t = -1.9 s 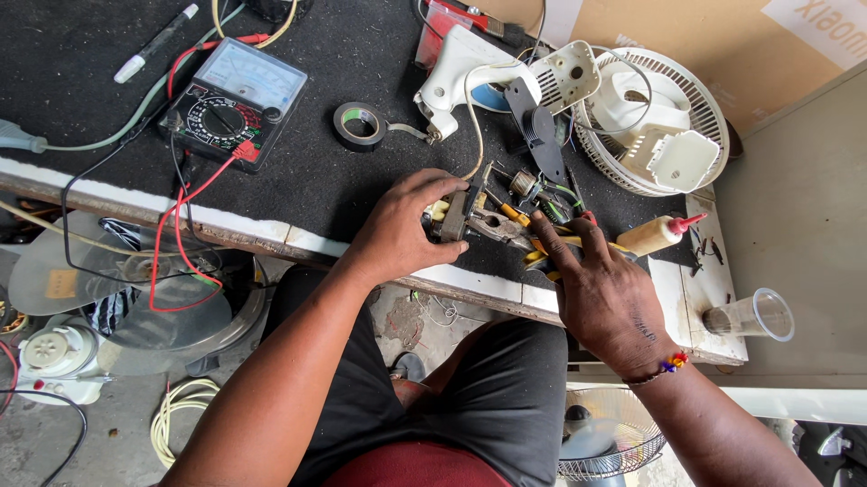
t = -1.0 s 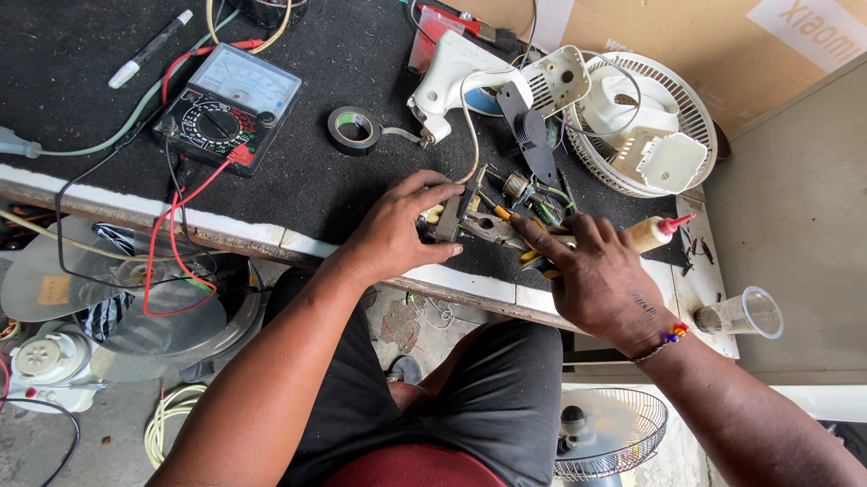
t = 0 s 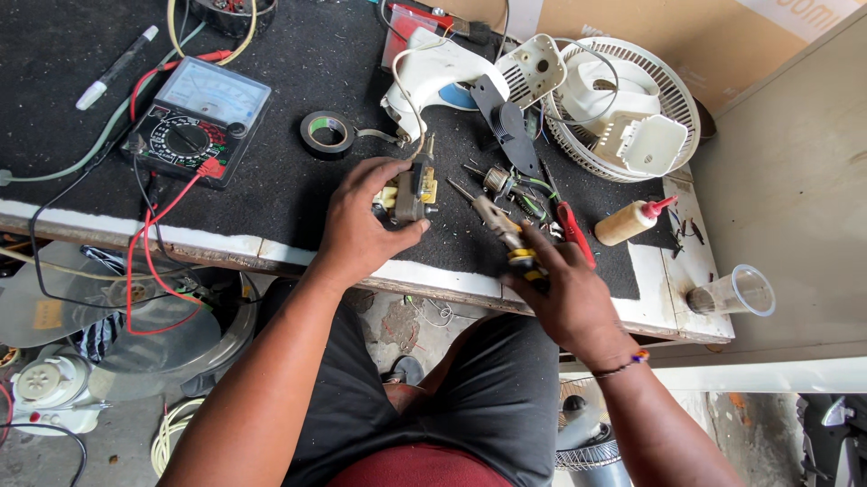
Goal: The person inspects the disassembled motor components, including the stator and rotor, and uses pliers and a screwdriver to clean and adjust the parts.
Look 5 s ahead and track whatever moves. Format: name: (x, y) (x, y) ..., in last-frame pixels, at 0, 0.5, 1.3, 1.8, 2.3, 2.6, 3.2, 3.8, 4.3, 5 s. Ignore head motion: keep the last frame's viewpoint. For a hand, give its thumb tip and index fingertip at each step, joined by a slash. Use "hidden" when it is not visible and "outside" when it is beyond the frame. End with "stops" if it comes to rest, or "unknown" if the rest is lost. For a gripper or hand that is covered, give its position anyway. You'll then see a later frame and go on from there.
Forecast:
yellow and black pliers: (516, 246) (474, 242) (482, 256) stops
left hand: (421, 225)/(410, 164) (421, 229)/(409, 167) (423, 235)/(420, 175) stops
right hand: (507, 285)/(523, 227) (471, 268)/(485, 221) (433, 200)/(439, 211) (437, 217)/(439, 215) (436, 218)/(447, 215) (432, 217)/(441, 213) (441, 215)/(448, 213) (443, 214)/(446, 208) (440, 217)/(447, 212) (437, 216)/(440, 197)

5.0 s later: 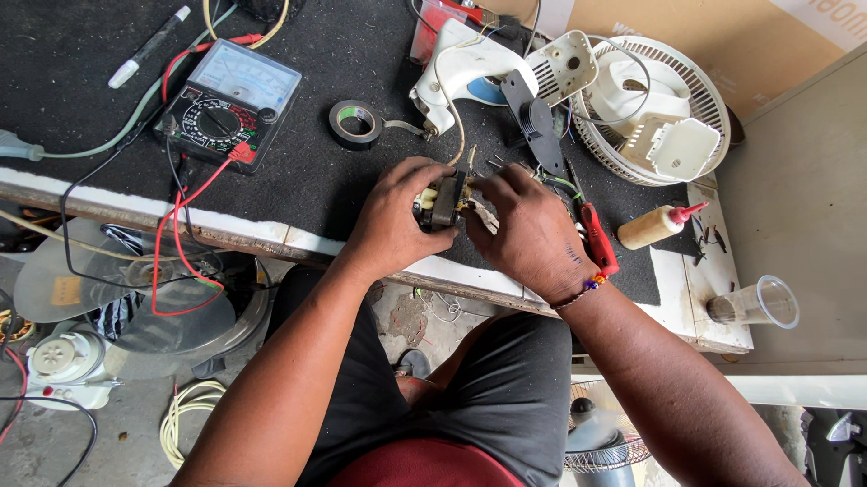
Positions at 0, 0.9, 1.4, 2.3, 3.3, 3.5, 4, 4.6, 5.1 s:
motor stator with yellow coil: (443, 202) (444, 201) (443, 200) (439, 190) (415, 151) stops
yellow and black pliers: (518, 254) (518, 254) (518, 254) (518, 254) (541, 223) (551, 214) (516, 221) (491, 217) (481, 221)
left hand: (452, 229)/(453, 170) (453, 229)/(454, 169) (451, 230)/(453, 169) (449, 221)/(445, 160) (423, 175)/(403, 127) (427, 179)/(407, 128) stops
right hand: (467, 212)/(471, 192) (471, 214)/(470, 199) (555, 205)/(557, 192) (523, 198)/(525, 189) (548, 222)/(534, 224) (535, 233)/(536, 206) (511, 249)/(508, 198) (489, 247)/(491, 186) (478, 262)/(478, 185)

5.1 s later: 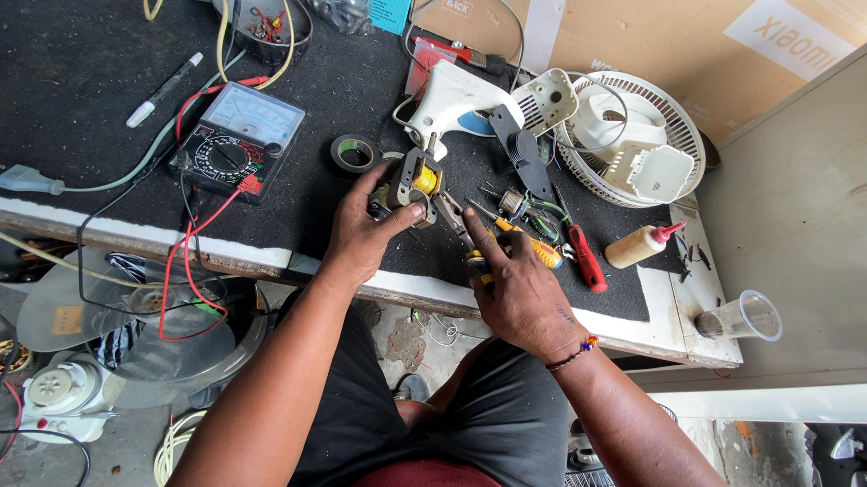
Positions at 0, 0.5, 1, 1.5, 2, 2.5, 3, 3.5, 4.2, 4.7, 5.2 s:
motor stator with yellow coil: (416, 183) (410, 181) (417, 185) (423, 188) (422, 186) (421, 188) (423, 198) (418, 189) (432, 222) (422, 226) (422, 223)
yellow and black pliers: (473, 243) (480, 226) (505, 227) (509, 228) (494, 228) (490, 230) (489, 221) (532, 219) (478, 251) (506, 267) (506, 267)
left hand: (426, 207)/(403, 161) (418, 201)/(402, 161) (420, 207)/(405, 165) (429, 212)/(412, 168) (428, 211)/(410, 167) (424, 212)/(411, 168) (423, 220)/(417, 174) (421, 214)/(404, 168) (437, 253)/(438, 197) (427, 259)/(435, 200) (427, 257)/(433, 198)
right hand: (473, 282)/(470, 211) (502, 264)/(466, 198) (521, 249)/(498, 191) (526, 256)/(504, 202) (506, 261)/(490, 203) (509, 261)/(476, 202) (517, 221)/(469, 193) (526, 242)/(532, 182) (459, 275)/(489, 227) (442, 251)/(446, 265) (441, 260)/(444, 251)

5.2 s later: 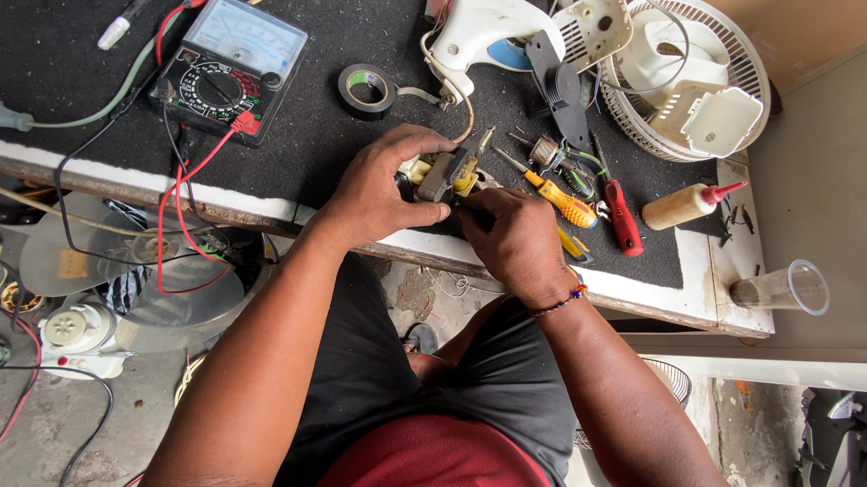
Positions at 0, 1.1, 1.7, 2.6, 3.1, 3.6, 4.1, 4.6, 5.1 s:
right hand: (461, 217)/(466, 206) (465, 200)/(460, 204) (467, 204)/(468, 202) (464, 206)/(469, 202) (465, 213)/(470, 208) (466, 213)/(470, 207) (464, 209)/(466, 208) (466, 207)/(468, 208) (467, 215)/(472, 210)

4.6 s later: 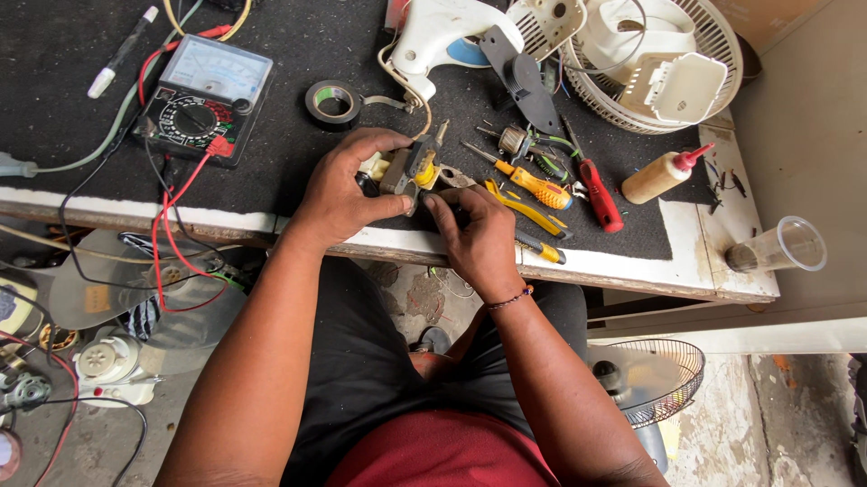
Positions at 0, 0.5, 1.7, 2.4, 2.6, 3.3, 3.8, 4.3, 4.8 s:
U-shaped metal motor bracket: hidden hidden hidden (424, 163) (433, 158) (485, 143) (483, 137) (453, 107) (474, 130)
long metal screw: (425, 193) (428, 199) (426, 198) (434, 202) (441, 201) (490, 160) (468, 105) hidden hidden
right hand: (432, 200)/(434, 200) (435, 207)/(439, 202) (436, 211)/(435, 199) (437, 207)/(440, 190) (453, 209)/(452, 191) (507, 166)/(506, 154) (480, 109)/(475, 96) (453, 120)/(442, 96) (560, 168)/(562, 148)

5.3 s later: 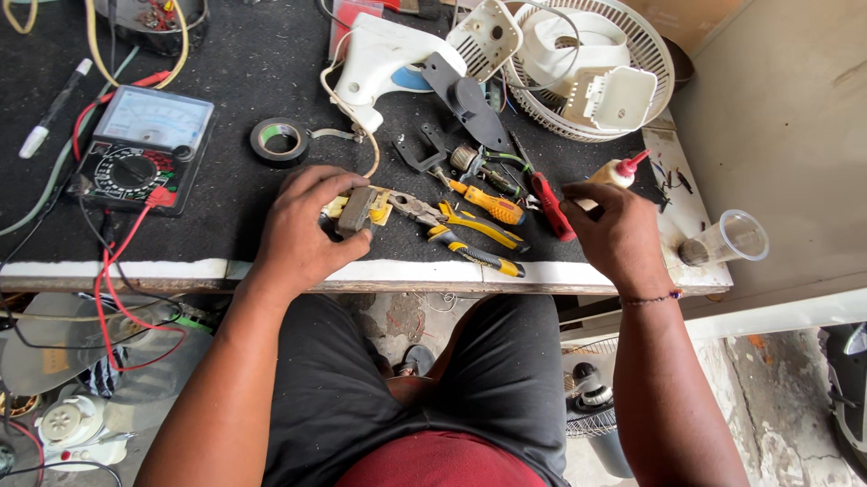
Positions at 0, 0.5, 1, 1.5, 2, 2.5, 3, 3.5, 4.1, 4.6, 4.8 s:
yellow-handled screwdriver: (482, 199) (482, 199) (475, 195) (541, 214) (524, 226) (520, 222) (526, 204) (544, 184) (472, 208) (445, 231) (446, 237)
left hand: (364, 236)/(365, 183) (359, 236)/(363, 180) (360, 234)/(359, 182) (360, 237)/(357, 184) (362, 236)/(358, 183) (357, 238)/(355, 181) (358, 239)/(357, 182) (350, 231)/(353, 181) (348, 224)/(347, 178) (351, 226)/(350, 176) (353, 226)/(351, 170)
right hand: (564, 204)/(564, 188) (509, 170)/(512, 157) (484, 209)/(488, 193) (532, 224)/(544, 205) (539, 179)/(545, 167) (507, 204)/(511, 194) (507, 213)/(515, 192) (558, 176)/(509, 129) (406, 202)/(421, 194) (384, 203)/(393, 192) (379, 211)/(385, 202)

